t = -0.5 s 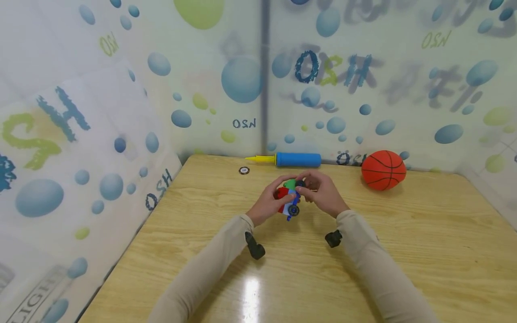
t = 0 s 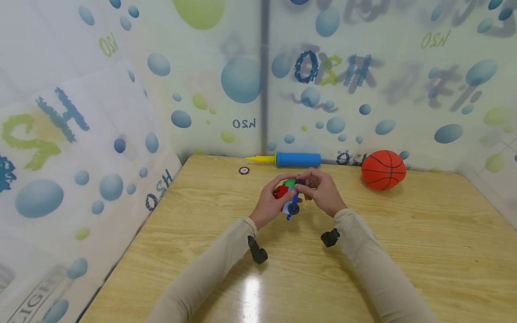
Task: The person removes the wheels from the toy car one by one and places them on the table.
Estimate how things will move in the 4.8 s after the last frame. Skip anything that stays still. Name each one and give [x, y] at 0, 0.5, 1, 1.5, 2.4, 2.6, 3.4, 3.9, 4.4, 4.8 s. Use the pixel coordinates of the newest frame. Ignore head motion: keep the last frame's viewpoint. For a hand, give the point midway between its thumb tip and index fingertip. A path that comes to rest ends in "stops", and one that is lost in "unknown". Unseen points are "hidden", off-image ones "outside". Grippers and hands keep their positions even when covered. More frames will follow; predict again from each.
black toy wheel: [300, 183] [299, 185] [310, 191] [312, 188] hidden hidden hidden hidden [312, 187] [312, 187]
black toy wheel: [293, 209] [288, 207] [288, 207] [290, 205] [289, 201] [290, 201] [294, 196] [307, 192] [320, 195] [323, 192]
left hand: [292, 183] [286, 183] [284, 181] [289, 181] [285, 177] [285, 177] [284, 173] [284, 175] [286, 179] [287, 180]
right hand: [291, 183] [291, 188] [304, 192] [309, 188] [294, 188] [287, 198] [284, 200] [301, 194] [315, 198] [318, 194]

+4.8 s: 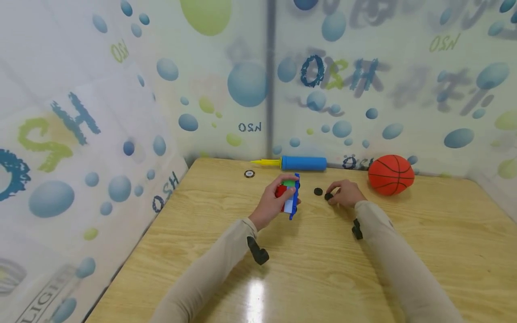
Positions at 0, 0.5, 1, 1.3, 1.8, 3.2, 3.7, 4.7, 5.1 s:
toy block car: [289, 196] [289, 196] [288, 196] [289, 196] [292, 197] [304, 200] [308, 199] [310, 204] [311, 204]
left hand: [292, 183] [292, 182] [291, 182] [291, 182] [285, 176] [292, 185] [296, 184] [299, 190] [302, 191]
right hand: [323, 198] [322, 194] [317, 191] [309, 196] [290, 194] [296, 193] [296, 186] [295, 191] [295, 192]

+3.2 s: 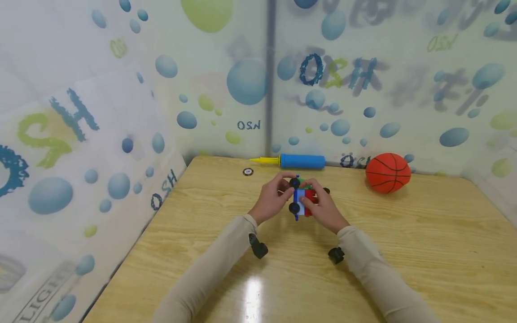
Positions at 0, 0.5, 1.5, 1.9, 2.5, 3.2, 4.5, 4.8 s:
toy block car: [303, 198] [307, 197] [309, 202] [309, 201] [339, 189] [342, 194] [331, 190] [325, 191]
black toy wheel: [294, 183] [297, 181] [297, 187] [298, 188] [301, 188] [304, 188] hidden hidden
black toy wheel: [294, 208] [300, 207] [301, 215] [302, 215] [331, 199] [334, 203] [323, 198] [316, 200]
left hand: [291, 182] [295, 181] [298, 188] [301, 189] [296, 185] [298, 184] [320, 200] [319, 203]
right hand: [295, 191] [295, 184] [294, 188] [294, 190] [327, 174] [329, 178] [321, 173] [314, 175]

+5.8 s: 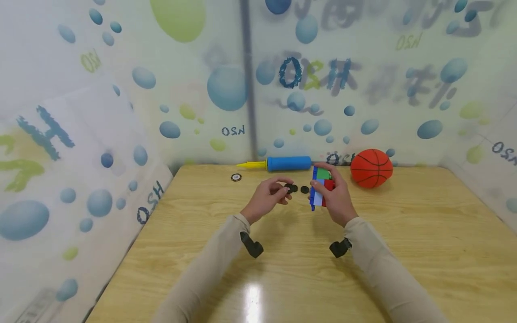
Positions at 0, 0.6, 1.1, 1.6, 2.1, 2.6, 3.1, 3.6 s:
toy block car: [321, 188] [322, 189] [328, 189] [327, 190] [321, 191] [305, 205] [298, 204] [294, 207]
black toy wheel: [288, 188] [276, 195] [283, 192] stops
left hand: [287, 187] [273, 194] [276, 191] [274, 188] [281, 178] [297, 192] [286, 201] [283, 206]
right hand: [309, 171] [311, 173] [316, 173] [315, 174] [308, 175] [294, 187] [299, 196] [299, 205]

